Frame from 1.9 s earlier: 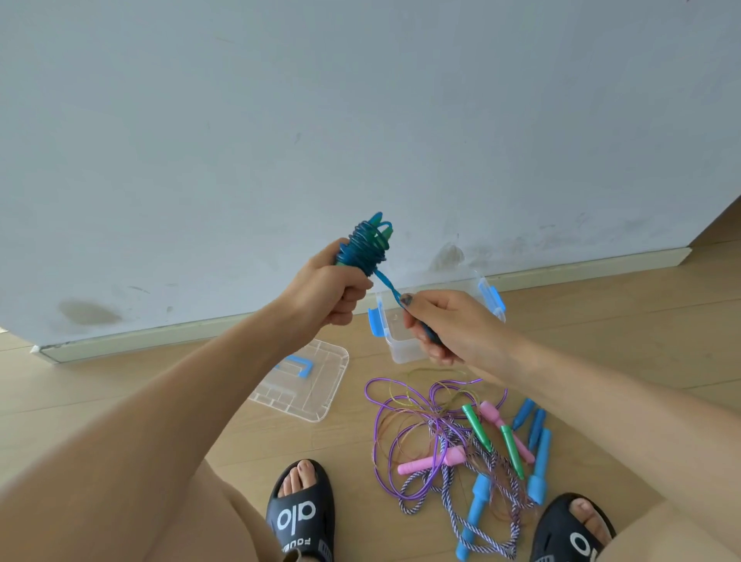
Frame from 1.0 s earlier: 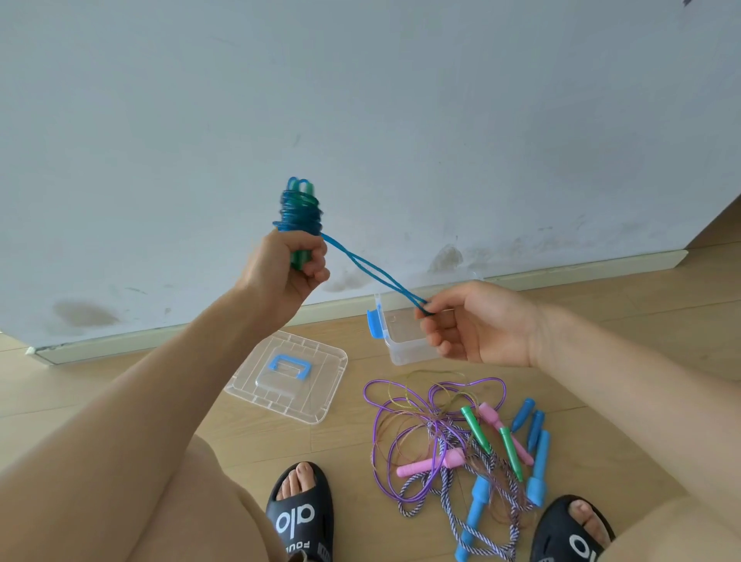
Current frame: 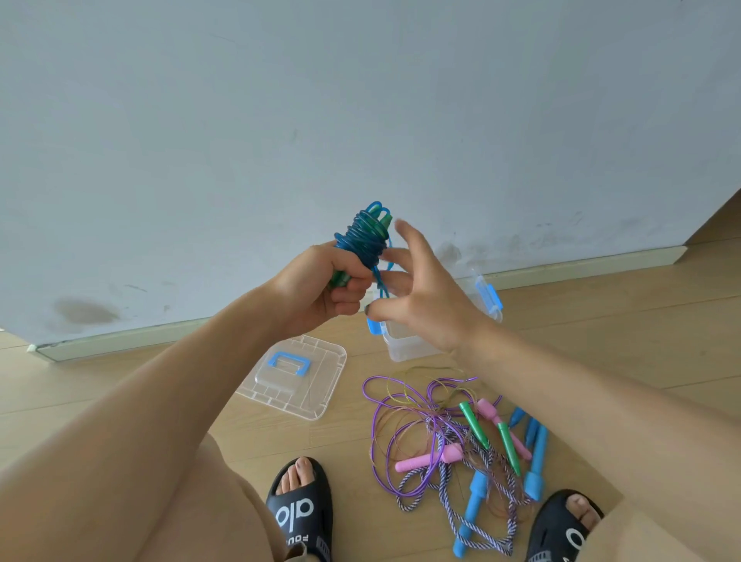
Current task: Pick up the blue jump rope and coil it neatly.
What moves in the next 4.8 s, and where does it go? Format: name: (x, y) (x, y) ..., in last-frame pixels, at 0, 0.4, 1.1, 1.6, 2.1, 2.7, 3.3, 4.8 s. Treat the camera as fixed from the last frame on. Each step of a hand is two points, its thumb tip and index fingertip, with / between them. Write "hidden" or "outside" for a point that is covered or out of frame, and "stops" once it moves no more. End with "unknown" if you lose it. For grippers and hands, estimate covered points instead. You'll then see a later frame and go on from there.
blue-cord jump rope with green handles: (362, 241) (338, 237) (387, 299) (435, 302) (408, 262) (397, 266) (367, 266) (390, 274)
left hand: (363, 282)/(358, 268) (335, 274)/(327, 258) (367, 309)/(369, 313) (412, 322)/(423, 302) (403, 299)/(416, 263) (401, 304)/(399, 271) (382, 265)/(376, 272) (405, 283)/(392, 281)
right hand: (367, 305)/(390, 220) (385, 276)/(390, 313) (389, 274)/(439, 290) (415, 271)/(436, 281) (432, 262)/(434, 262) (415, 243)/(412, 261) (423, 243)/(413, 254) (416, 266)/(419, 253)

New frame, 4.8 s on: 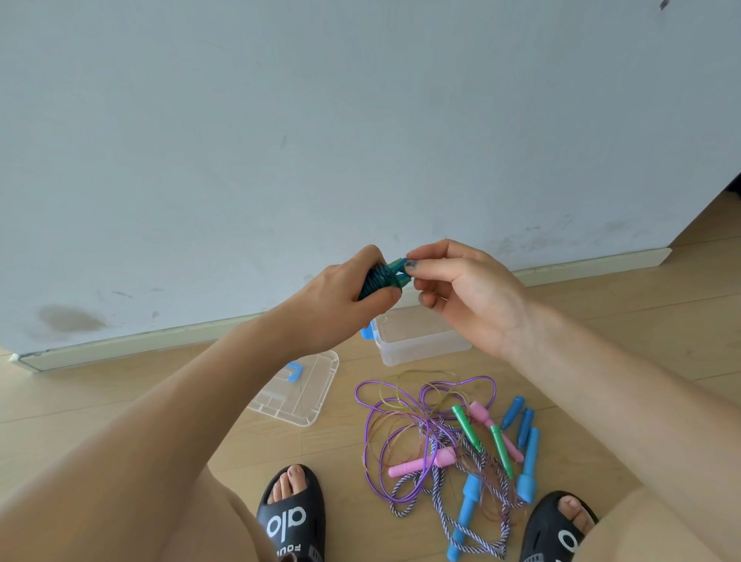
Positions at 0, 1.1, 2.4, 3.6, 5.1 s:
blue-cord jump rope with green handles: (380, 279) (362, 288) (355, 283) (356, 279) (355, 275)
right hand: (406, 271)/(408, 259) (404, 272)/(401, 279) (398, 263)/(396, 267) (402, 263)/(413, 252) (392, 262)/(402, 266)

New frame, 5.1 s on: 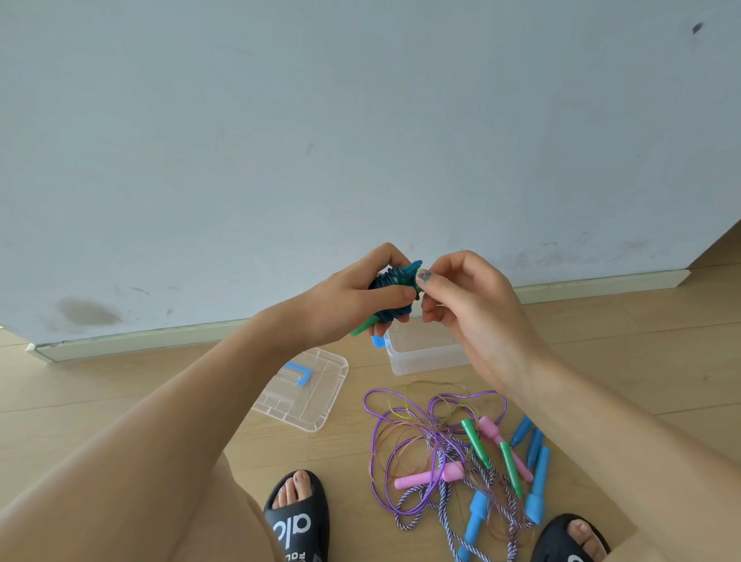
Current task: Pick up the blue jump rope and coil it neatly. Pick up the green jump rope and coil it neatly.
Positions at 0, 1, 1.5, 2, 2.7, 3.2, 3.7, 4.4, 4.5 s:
blue-cord jump rope with green handles: (391, 290) (396, 285) (385, 298) (407, 300) (424, 290) (396, 344) stops
green-handled jump rope with pinkish cord: (493, 457) (493, 457) (493, 457) (493, 457) (493, 457) (493, 457) (493, 457) (467, 445) (467, 442)
left hand: (409, 293)/(407, 285) (416, 279)/(408, 277) (408, 283)/(400, 285) (433, 279)/(433, 297) (397, 282)/(384, 291) (385, 316)/(378, 321) (423, 335)/(416, 329) (459, 438)/(450, 423) (458, 439)/(448, 424)
right hand: (418, 276)/(427, 280) (430, 277)/(427, 267) (420, 275)/(415, 269) (436, 285)/(446, 276) (413, 293)/(424, 301) (398, 350)/(402, 352) (488, 361)/(492, 358) (475, 452)/(482, 445) (476, 451)/(479, 446)

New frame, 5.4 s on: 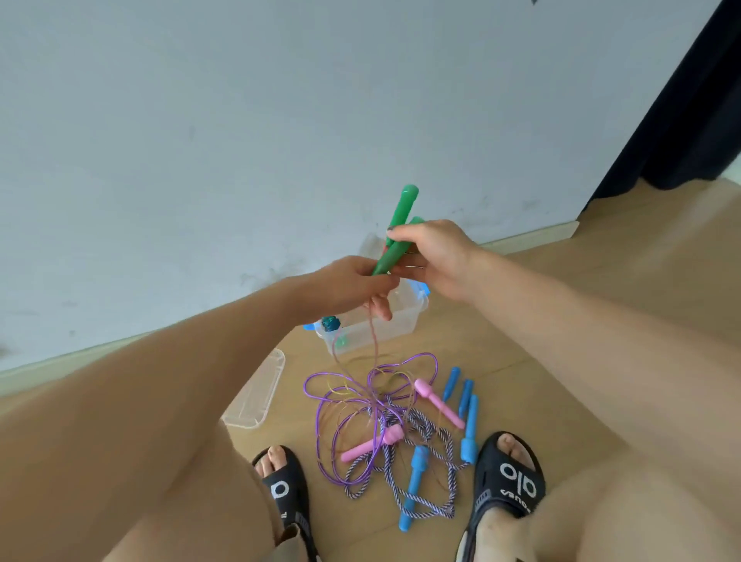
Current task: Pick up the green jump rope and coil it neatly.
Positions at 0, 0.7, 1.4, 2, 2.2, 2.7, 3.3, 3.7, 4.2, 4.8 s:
green-handled jump rope with pinkish cord: (396, 241) (370, 281) (395, 324) (428, 298) (418, 300) (368, 289) (362, 278) (356, 252) (342, 259) (313, 240)
left hand: (394, 283)/(391, 297) (356, 274)/(341, 294) (343, 277)/(337, 300) (300, 185)/(312, 223) (333, 271)/(303, 253) (375, 255)/(375, 266) (381, 293)/(353, 271) (363, 274)/(350, 270) (348, 279)/(332, 282) (322, 247)/(297, 265)
right hand: (389, 236)/(386, 240) (372, 291)/(349, 280) (353, 291)/(351, 292) (389, 255)/(381, 270) (369, 270)/(364, 279) (350, 231)/(339, 238) (376, 239)/(354, 245) (392, 235)/(382, 242) (349, 228)/(380, 252) (354, 239)/(359, 258)

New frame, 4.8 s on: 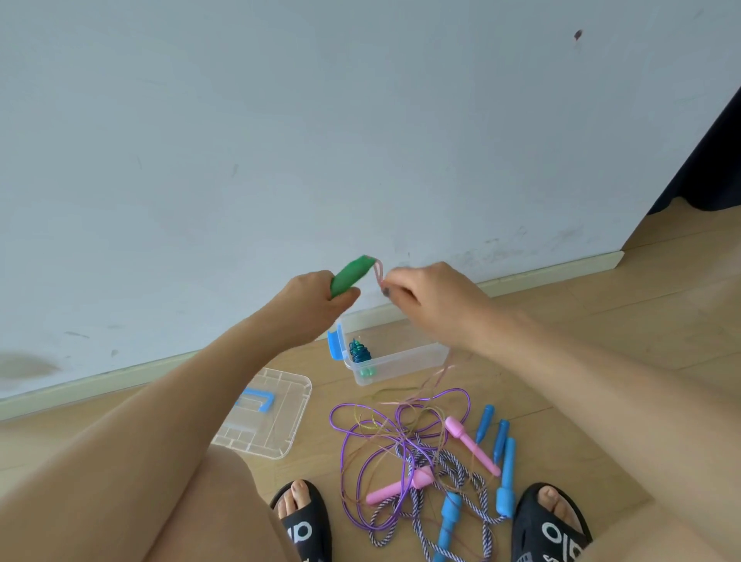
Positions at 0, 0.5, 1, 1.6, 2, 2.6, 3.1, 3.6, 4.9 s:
green-handled jump rope with pinkish cord: (347, 278) (380, 333) (415, 313) (410, 295) (404, 321) (387, 303) (381, 286) (384, 321) (366, 297)
left hand: (357, 285)/(331, 303) (373, 333)/(358, 320) (408, 319)/(402, 306) (406, 301)/(393, 293) (403, 329)/(394, 308) (398, 315)/(359, 305) (398, 287)/(380, 309) (406, 344)/(358, 319) (378, 309)/(338, 308)
right hand: (390, 280)/(394, 299) (394, 327)/(409, 339) (408, 281)/(425, 282) (410, 260)/(425, 274) (409, 294)/(409, 298) (420, 292)/(418, 309) (434, 324)/(422, 306) (404, 328)/(401, 342) (389, 293)/(413, 322)

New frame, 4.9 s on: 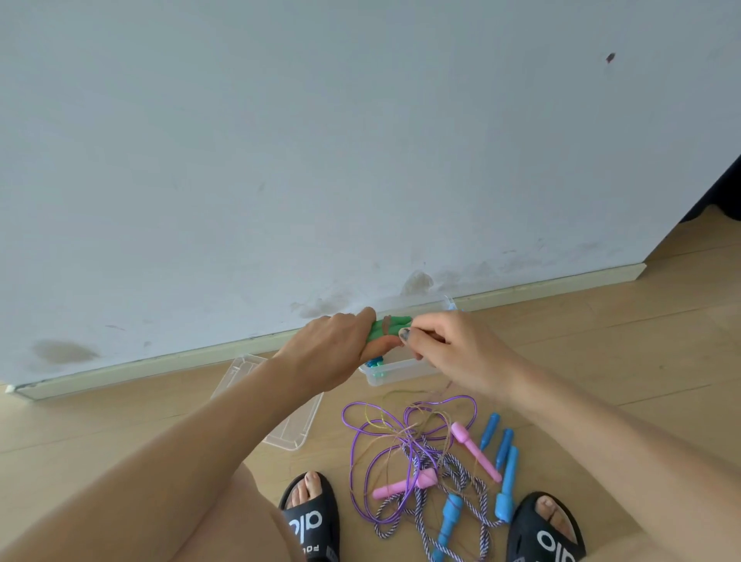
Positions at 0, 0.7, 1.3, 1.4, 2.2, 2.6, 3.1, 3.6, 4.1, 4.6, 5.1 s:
green-handled jump rope with pinkish cord: (383, 329) (395, 351) (403, 339) (399, 342) (393, 318) (369, 323) (412, 351) (420, 376) (399, 325) (374, 349) (402, 347)
left hand: (393, 342)/(356, 333) (412, 366)/(375, 346) (416, 354)/(376, 344) (413, 357)/(375, 344) (392, 324)/(373, 338) (350, 323)/(340, 321) (365, 366)/(368, 355) (397, 365)/(392, 355) (384, 337)/(370, 340) (354, 346)/(352, 343) (375, 347)/(378, 342)
right hand: (404, 329)/(426, 358) (404, 342)/(430, 367) (407, 308)/(433, 330) (404, 311)/(428, 332) (408, 314)/(417, 345) (381, 344)/(415, 370) (400, 300)/(445, 321) (384, 326)/(434, 340) (395, 318)/(421, 356) (377, 336)/(417, 360) (396, 339)/(411, 353)

